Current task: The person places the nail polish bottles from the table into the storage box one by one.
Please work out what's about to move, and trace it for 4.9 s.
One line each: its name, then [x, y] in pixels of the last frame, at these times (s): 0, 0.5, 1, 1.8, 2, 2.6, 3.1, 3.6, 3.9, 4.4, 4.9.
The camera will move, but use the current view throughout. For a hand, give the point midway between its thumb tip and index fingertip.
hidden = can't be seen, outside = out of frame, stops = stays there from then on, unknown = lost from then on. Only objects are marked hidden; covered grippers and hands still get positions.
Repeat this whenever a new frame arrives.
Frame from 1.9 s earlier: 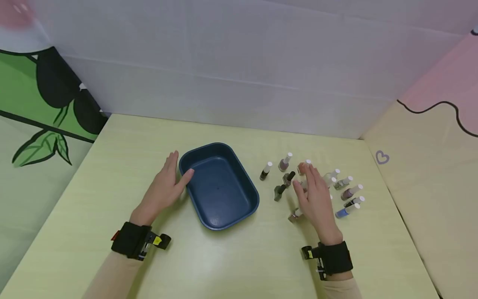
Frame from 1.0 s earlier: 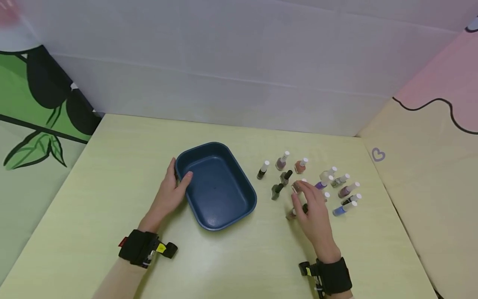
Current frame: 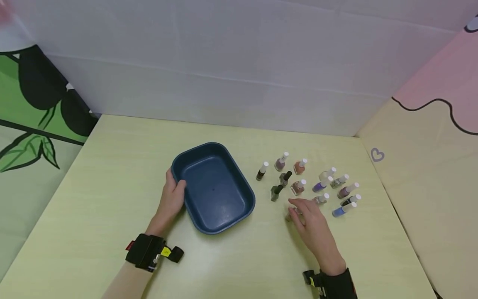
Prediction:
rose-gold glitter nail polish with white cap: [291, 215] [291, 215] [290, 216] [281, 204] [275, 198] [254, 178] [230, 169] [217, 169] [215, 176] [216, 187] [219, 191]
right hand: [282, 206] [284, 209] [283, 209] [275, 197] [270, 191] [248, 170] [220, 160] [204, 160] [199, 168] [199, 184] [199, 187]

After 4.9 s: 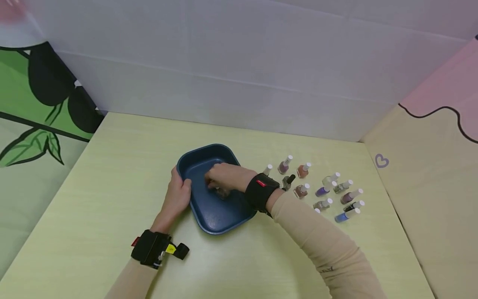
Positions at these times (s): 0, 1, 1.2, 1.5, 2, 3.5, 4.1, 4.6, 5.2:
green nail polish with black cap: hidden hidden hidden hidden hidden [279, 190] [279, 190] [277, 176] [246, 150]
right hand: [201, 187] [209, 174] [215, 170] [230, 168] [252, 169] [273, 183] [273, 183] [271, 170] [238, 143]

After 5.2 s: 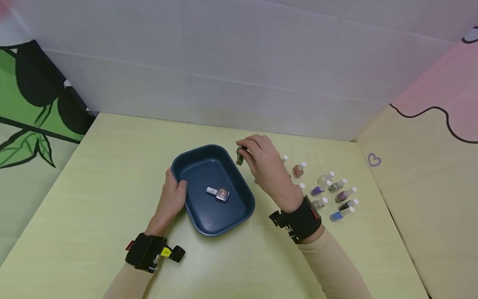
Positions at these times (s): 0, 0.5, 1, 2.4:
green nail polish with black cap: [240, 156] [214, 150] [206, 157] hidden
right hand: [233, 148] [205, 143] [194, 153] [188, 175]

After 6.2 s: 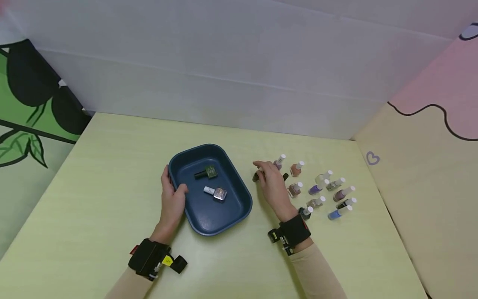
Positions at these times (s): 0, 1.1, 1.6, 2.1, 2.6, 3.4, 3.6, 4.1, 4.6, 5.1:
dark brown nail polish with white cap: [257, 175] [241, 150] [218, 146] [192, 160] [186, 180] [187, 185] [187, 186] [188, 186] stops
right hand: [250, 167] [235, 140] [210, 139] [183, 153] [173, 171] [176, 172] [178, 173] [178, 174] [182, 164] [211, 156]

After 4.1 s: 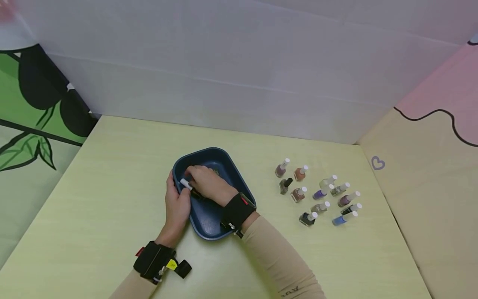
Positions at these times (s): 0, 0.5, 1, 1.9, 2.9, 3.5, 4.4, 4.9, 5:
gray glitter nail polish with black cap: [285, 185] [285, 185] [285, 185] [285, 185] [285, 186] [284, 185] [264, 164] [238, 155] [232, 156]
right hand: [182, 177] [186, 167] [214, 160] [273, 172] [278, 178] [278, 177] [257, 157] [233, 149] [228, 150]

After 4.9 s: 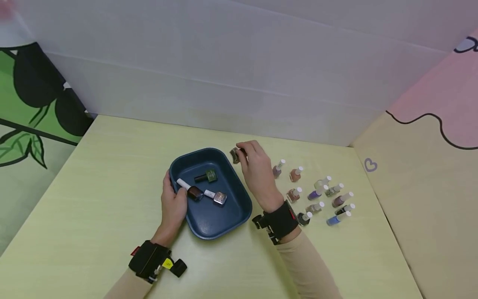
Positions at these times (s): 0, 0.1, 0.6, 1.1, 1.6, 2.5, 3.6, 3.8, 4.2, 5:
gray glitter nail polish with black cap: [236, 154] [230, 155] [210, 160] [209, 187] [209, 212] [217, 218] stops
right hand: [230, 149] [225, 150] [204, 156] [188, 187] [192, 211] [195, 218] [213, 201] [230, 194] [264, 193] [289, 208]

